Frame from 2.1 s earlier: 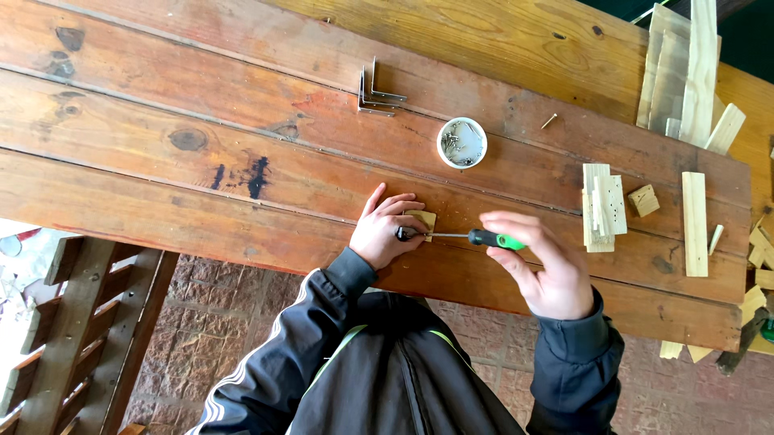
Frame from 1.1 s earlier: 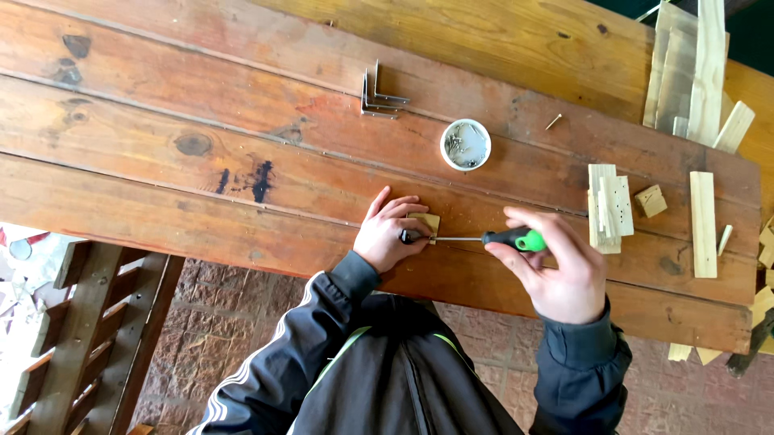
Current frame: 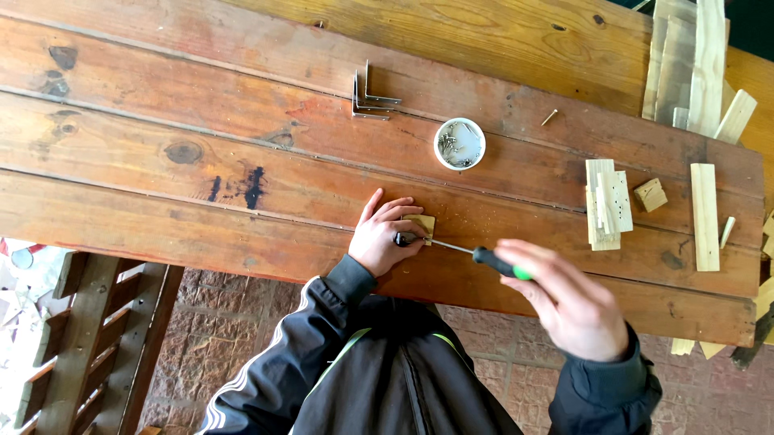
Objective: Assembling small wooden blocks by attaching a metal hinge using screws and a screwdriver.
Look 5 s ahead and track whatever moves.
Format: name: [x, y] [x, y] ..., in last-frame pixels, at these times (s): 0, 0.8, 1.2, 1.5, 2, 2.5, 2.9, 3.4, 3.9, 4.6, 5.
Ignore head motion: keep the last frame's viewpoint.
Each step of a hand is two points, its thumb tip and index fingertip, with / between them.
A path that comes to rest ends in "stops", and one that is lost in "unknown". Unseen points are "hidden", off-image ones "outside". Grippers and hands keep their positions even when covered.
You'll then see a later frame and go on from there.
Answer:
green and black screwdriver: [481, 255] [486, 252] [492, 257] [486, 257] [490, 255] [496, 251] [497, 256] [507, 257] [543, 241] [482, 256] [458, 265]
left hand: [422, 241]/[422, 237] [422, 242]/[421, 237] [421, 242]/[421, 237] [422, 241]/[422, 236] [423, 245]/[422, 236] [424, 245]/[423, 230] [423, 244]/[423, 231] [425, 244]/[422, 230] [419, 257]/[428, 223] [418, 245]/[423, 215] [414, 246]/[419, 215]
right hand: [512, 284]/[492, 256] [485, 264]/[520, 237] [499, 282]/[519, 250] [509, 280]/[509, 249] [500, 288]/[509, 247] [499, 270]/[526, 230] [500, 259]/[537, 240] [512, 266]/[542, 232] [576, 246]/[583, 242] [502, 264]/[515, 248] [463, 270]/[477, 250]

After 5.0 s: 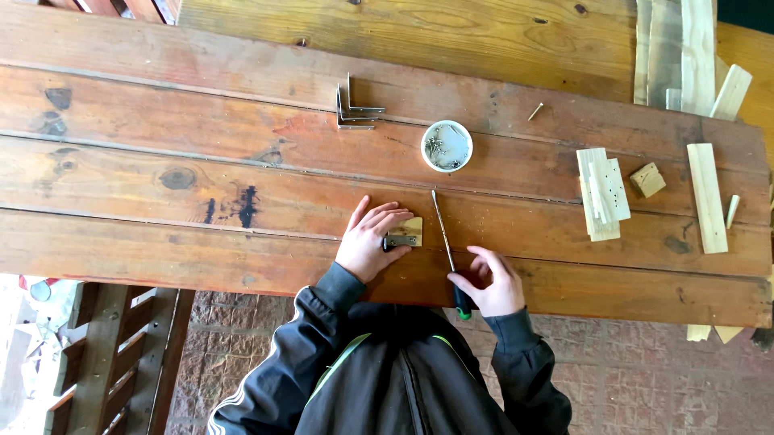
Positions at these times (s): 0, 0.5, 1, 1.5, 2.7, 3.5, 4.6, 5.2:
green and black screwdriver: [452, 266] [494, 247] [500, 245] [507, 244] stops
small square wooden block: [408, 230] [411, 236] [411, 237] [414, 237] [399, 229] [388, 223] [387, 236] [392, 227]
metal L-bracket: [397, 240] [399, 246] [399, 243] [400, 239] [386, 220] [383, 204] [408, 221] [409, 220]
rectangular wooden plank with drilled holes: [613, 190] [613, 190] [613, 190] [613, 190] [443, 225] [434, 233] [422, 229] [422, 233]
left hand: [408, 251]/[410, 219] [409, 260]/[413, 219] [393, 253]/[392, 222] [397, 237]/[390, 224] [381, 255]/[354, 199] [393, 246]/[369, 193] [390, 260]/[395, 212] [386, 251]/[402, 206]
right hand: [458, 271]/[470, 250] [490, 268]/[495, 257] [489, 258]/[505, 237] [607, 208]/[650, 196] [429, 251]/[462, 222] [446, 249]/[453, 210] [428, 247]/[443, 206] [419, 254]/[423, 218]

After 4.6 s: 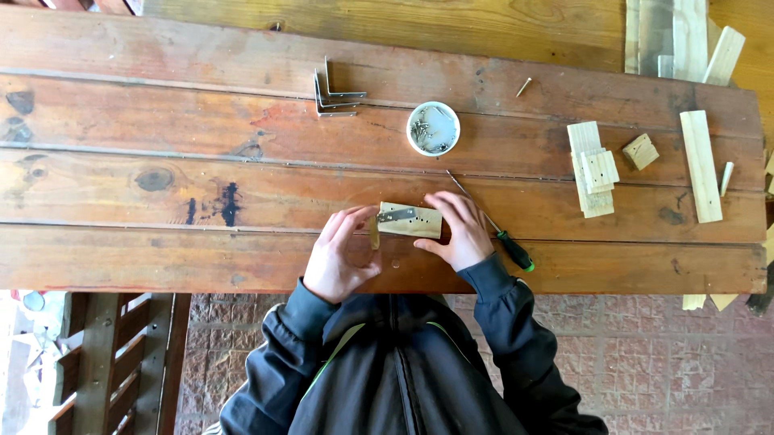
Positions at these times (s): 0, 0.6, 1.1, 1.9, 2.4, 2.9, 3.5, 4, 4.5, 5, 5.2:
small square wooden block: [374, 232] [379, 222] [374, 216] [377, 222] [381, 246] stops
rectangular wooden plank with drilled holes: [411, 221] [411, 224] [405, 223] [408, 223] [412, 233] [412, 233] [410, 234] [411, 233] [410, 235] [410, 235] [401, 240]
left hand: [379, 256]/[380, 207] [375, 247]/[388, 200] [376, 240]/[380, 183] [386, 245]/[386, 207] [392, 257]/[390, 227] [390, 256]/[388, 228] [394, 259]/[387, 229] [390, 256]/[387, 229] stops
right hand: [419, 239]/[432, 196] [410, 246]/[412, 209] [405, 242]/[404, 215] [411, 240]/[407, 215] [412, 251]/[408, 225] [413, 250]/[411, 226] [412, 250]/[408, 230] [412, 249]/[410, 227] [412, 250]/[408, 228] [413, 251]/[409, 228] [427, 221]/[430, 198]

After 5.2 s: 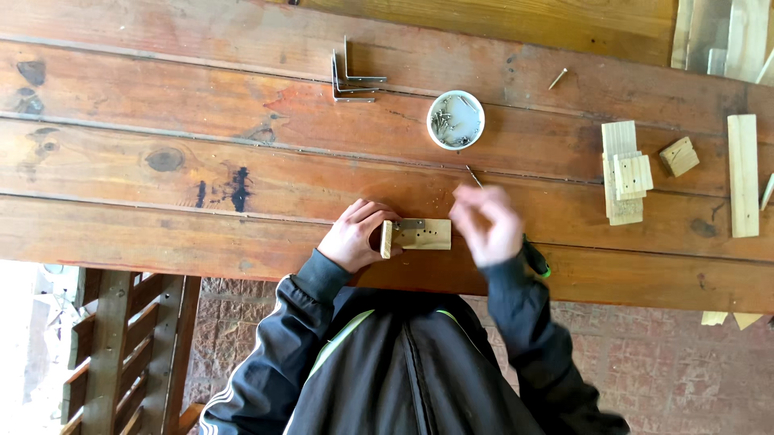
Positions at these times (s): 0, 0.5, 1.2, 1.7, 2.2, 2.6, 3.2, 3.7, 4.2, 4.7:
left hand: [401, 249]/[397, 220] [402, 251]/[395, 218] [400, 255]/[394, 217] [399, 253]/[395, 216] [394, 256]/[391, 216] [389, 253]/[390, 216] [388, 254]/[391, 216] [387, 255]/[389, 216] [381, 254]/[384, 219] [387, 256]/[388, 214]
right hand: [441, 220]/[445, 195] [447, 129]/[452, 123] [442, 190]/[439, 189] [409, 218]/[408, 217] [405, 224]/[405, 221] stops

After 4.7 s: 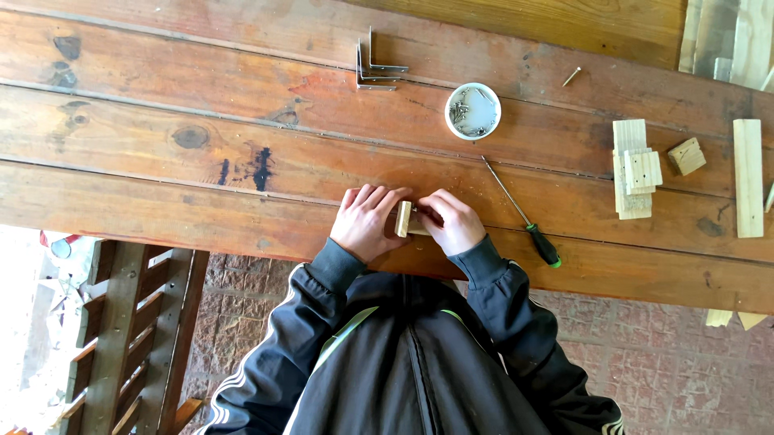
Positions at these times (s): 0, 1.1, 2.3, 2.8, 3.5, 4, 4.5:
green and black screwdriver: [527, 221] [556, 220] [468, 206] [424, 229] [436, 221] [431, 234] [422, 224]
left hand: [402, 242]/[404, 201] [411, 243]/[408, 213] [410, 244]/[406, 212] [413, 242]/[405, 212] [417, 243]/[400, 211] [417, 243]/[398, 214] [422, 248]/[403, 212]
right hand: [420, 215]/[417, 206] [564, 243]/[576, 227] [470, 201]/[473, 182] [441, 235]/[427, 225] [444, 229]/[418, 219] [434, 238]/[419, 225] [433, 232]/[423, 220]

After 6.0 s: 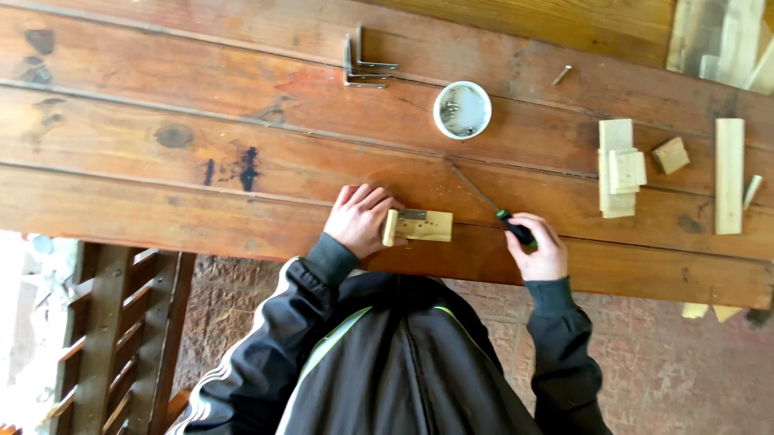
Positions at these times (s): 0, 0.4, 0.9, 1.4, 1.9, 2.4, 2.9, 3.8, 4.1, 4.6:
right hand: [503, 229]/[506, 219] [481, 140]/[481, 131] [453, 126]/[451, 126] [459, 129]/[458, 128] [465, 129]/[457, 126] [463, 127]/[457, 122] [460, 128]/[461, 126] [428, 213]/[425, 208] [421, 218]/[423, 216] [423, 222]/[419, 207]

